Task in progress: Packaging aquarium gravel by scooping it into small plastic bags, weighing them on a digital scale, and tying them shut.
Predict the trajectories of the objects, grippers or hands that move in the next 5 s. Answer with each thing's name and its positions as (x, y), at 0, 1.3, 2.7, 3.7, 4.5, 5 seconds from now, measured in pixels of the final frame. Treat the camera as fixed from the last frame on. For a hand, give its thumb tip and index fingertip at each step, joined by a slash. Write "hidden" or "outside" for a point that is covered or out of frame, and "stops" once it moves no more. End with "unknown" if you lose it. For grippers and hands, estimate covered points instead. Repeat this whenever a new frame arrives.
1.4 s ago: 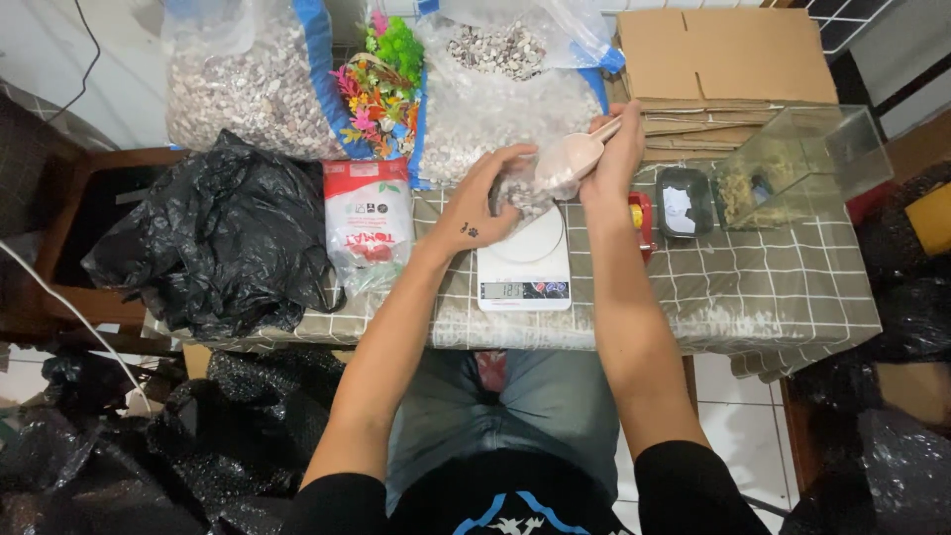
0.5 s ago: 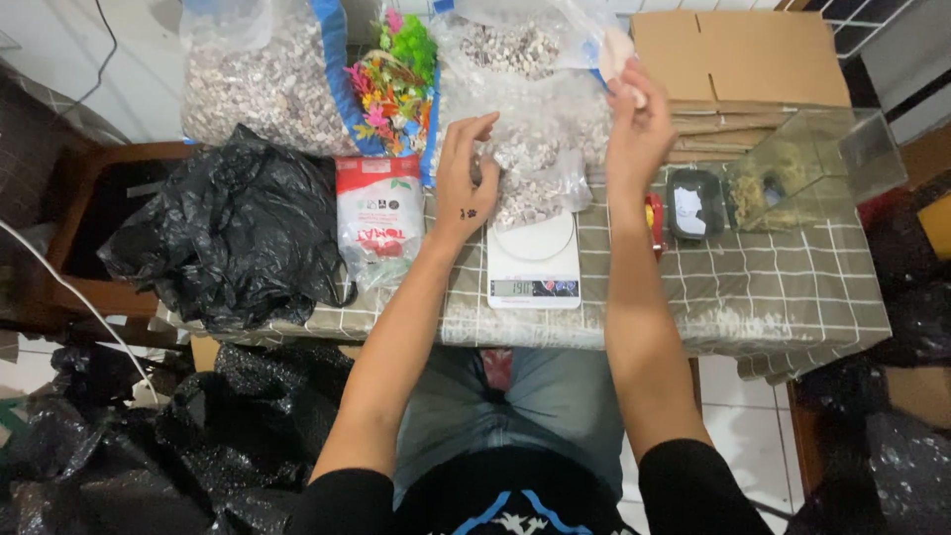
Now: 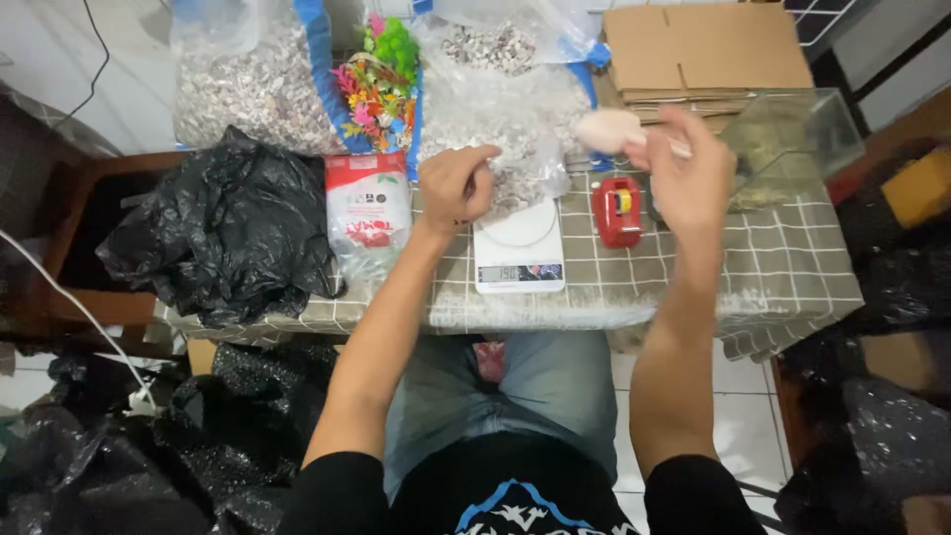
pale pink plastic scoop: (618, 132) (548, 177) (605, 183) (552, 26) (626, 157) (606, 214)
small clear plastic bag of gravel: (523, 177) (524, 186) (541, 189) (539, 201) (539, 201) (549, 198)
left hand: (481, 161)/(501, 151) (554, 201)/(553, 183) (523, 181)/(530, 177) (484, 191)/(495, 180) (516, 195)/(526, 192) (546, 197)/(554, 189)
right hand: (657, 137)/(659, 113) (568, 189)/(567, 185) (637, 187)/(635, 193) (568, 52)/(570, 48) (655, 166)/(652, 163) (634, 207)/(638, 215)

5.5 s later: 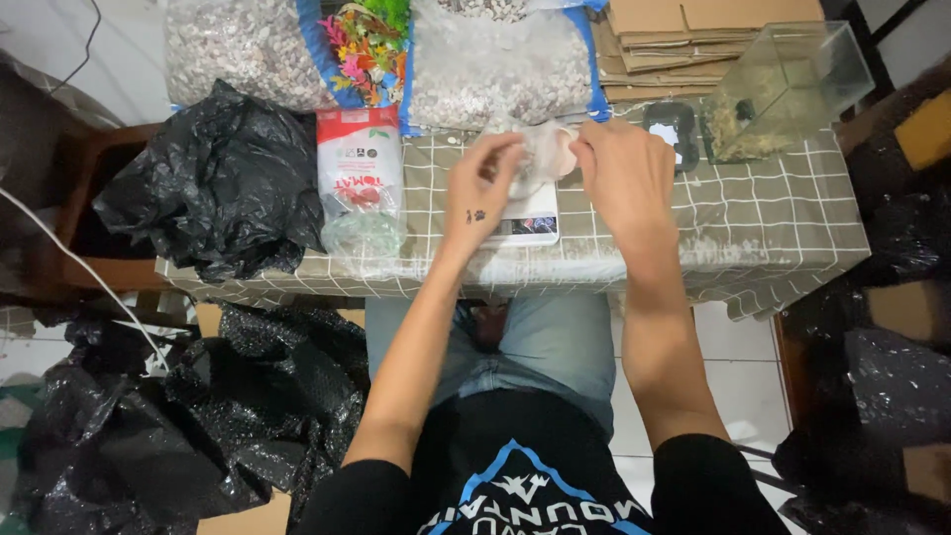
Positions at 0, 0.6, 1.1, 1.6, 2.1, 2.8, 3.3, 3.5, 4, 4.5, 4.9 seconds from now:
pale pink plastic scoop: (554, 149) (543, 151) (542, 150) (584, 139) (623, 115) outside (524, 36) (526, 1) (528, 35) (540, 23) (576, 19)
left hand: (519, 148)/(524, 135) (503, 170)/(492, 137) (493, 166)/(495, 142) (513, 158)/(517, 133) (455, 123)/(465, 109) (456, 65)/(450, 44) (450, 62)/(454, 43) (445, 62)/(449, 44) (445, 65)/(451, 44) (438, 66)/(443, 45) (445, 87)/(455, 56)
right hand: (580, 144)/(588, 156) (557, 148)/(567, 158) (565, 146)/(566, 156) (617, 135)/(614, 146) (656, 114)/(653, 122) (554, 1)/outside (557, 43)/(542, 32) (565, 13)/(543, 4) (565, 39)/(545, 28) (572, 31)/(555, 23) (603, 31)/(596, 20)

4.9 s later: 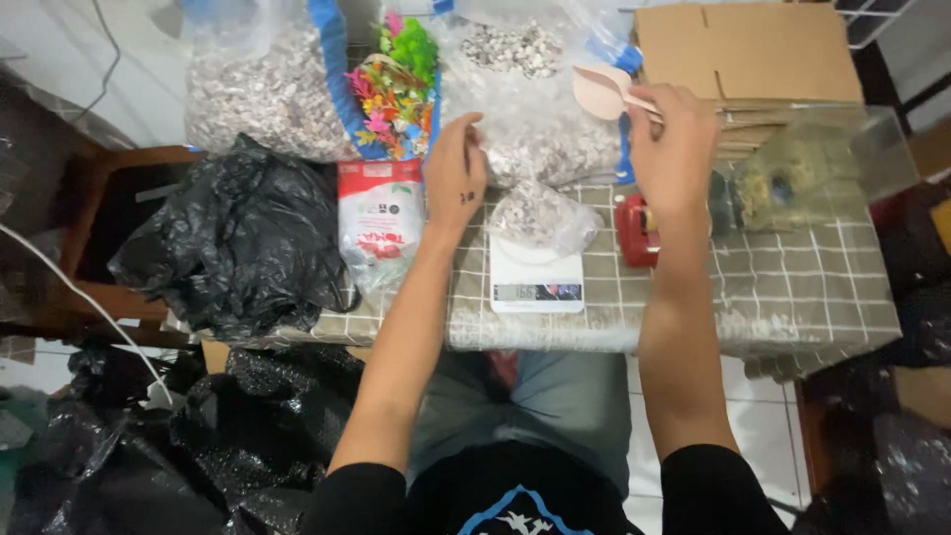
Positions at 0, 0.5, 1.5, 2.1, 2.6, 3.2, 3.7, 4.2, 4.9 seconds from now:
pale pink plastic scoop: (608, 94) (668, 204) (570, 229) (567, 216) (595, 221) (660, 203) (618, 165) (558, 49) (661, 162)
left hand: (469, 149)/(481, 120) (542, 193)/(534, 202) (502, 231)/(505, 212) (533, 250)/(523, 216) (532, 240)/(553, 203) (489, 214)/(501, 206) (487, 210)/(500, 202) (476, 188)/(490, 179) (520, 202)/(532, 178)
right hand: (635, 107)/(629, 96) (709, 200)/(703, 200) (593, 232)/(599, 237) (587, 213)/(588, 213) (631, 221)/(629, 216) (706, 209)/(701, 206) (643, 174)/(649, 170) (592, 73)/(572, 58) (691, 183)/(695, 159)

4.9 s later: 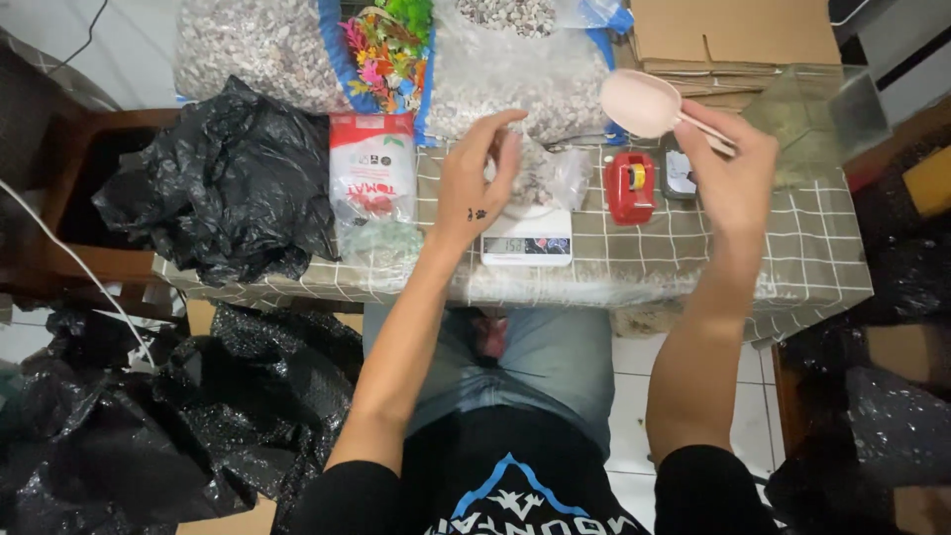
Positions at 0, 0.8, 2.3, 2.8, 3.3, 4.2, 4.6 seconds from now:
pale pink plastic scoop: (651, 107) (573, 168) (642, 175) (646, 164) (648, 157) (631, 122) outside
small clear plastic bag of gravel: (544, 175) (557, 179) (546, 160) (524, 148) (540, 167) stops
left hand: (514, 138)/(526, 116) (548, 159)/(560, 149) (528, 162)/(530, 160) (506, 135)/(499, 136) (458, 161)/(463, 150) (472, 144)/(480, 139) (493, 137)/(506, 133)
right hand: (680, 126)/(683, 103) (587, 186)/(585, 172) (671, 186)/(672, 176) (675, 182)/(676, 170) (674, 181)/(675, 170) (657, 137)/(655, 133) (577, 14)/outside

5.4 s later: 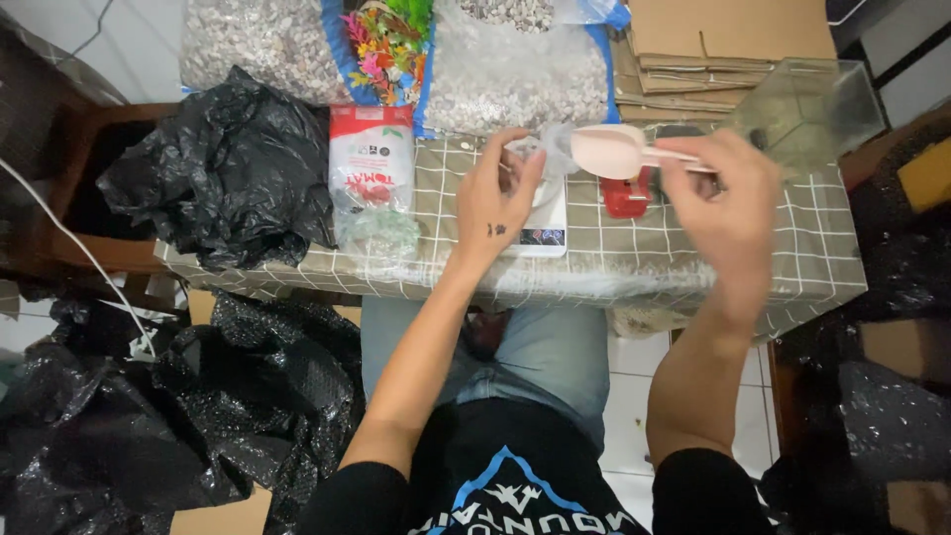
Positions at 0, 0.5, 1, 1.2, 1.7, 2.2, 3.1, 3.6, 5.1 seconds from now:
pale pink plastic scoop: (618, 152) (575, 155) (568, 159) (571, 156) (560, 164) (611, 170) (652, 146) (658, 147) (646, 158)
left hand: (540, 157)/(530, 139) (540, 156)/(540, 149) (538, 132)/(536, 136) (566, 139)/(571, 144) (509, 179)/(512, 155) (505, 168)/(512, 161) (462, 151)/(475, 143) (557, 146)/(559, 151) (463, 145)/(464, 125)
right hand: (666, 162)/(656, 147) (604, 168)/(589, 153) (601, 178)/(590, 163) (589, 176)/(576, 164) (596, 168)/(586, 158) (645, 183)/(636, 174) (701, 164)/(689, 158) (709, 170)/(695, 164) (693, 175)/(684, 168)

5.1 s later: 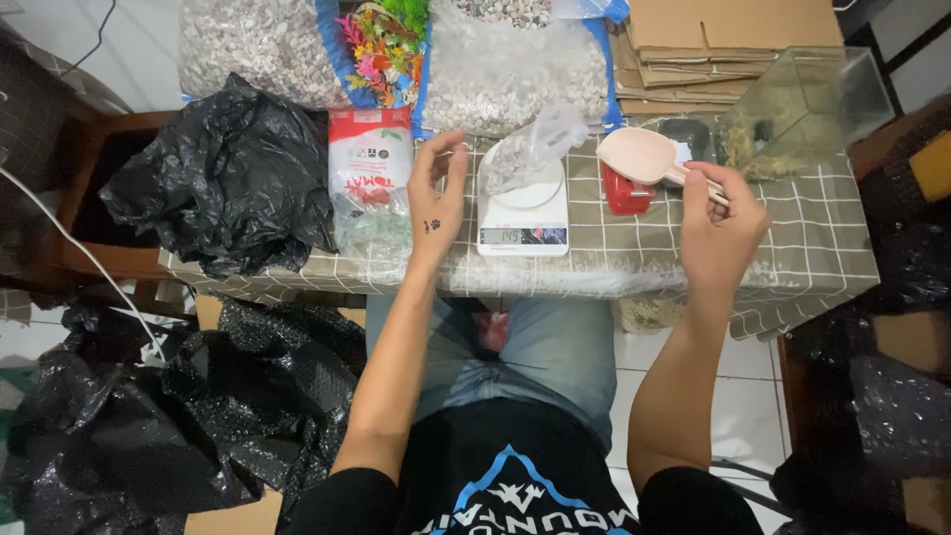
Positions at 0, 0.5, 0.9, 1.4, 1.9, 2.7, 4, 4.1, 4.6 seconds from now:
pale pink plastic scoop: (648, 158) (618, 93) outside (577, 5) (547, 12) (548, 15) (636, 36) (651, 60) (614, 113)
left hand: (462, 150)/(462, 130) (481, 86)/(488, 72) (473, 64)/(480, 46) (482, 68)/(490, 54) (483, 70)/(491, 60) (487, 69)/(494, 66) (491, 87)/(500, 63) (487, 95)/(504, 60) (478, 121)/(491, 100)
right hand: (697, 174)/(687, 166) (656, 105)/(650, 98) outside (604, 7)/outside (573, 23)/(567, 13) (572, 25)/(567, 15) (689, 39)/(677, 32) (719, 64)/(700, 61) (663, 107)/(653, 114)

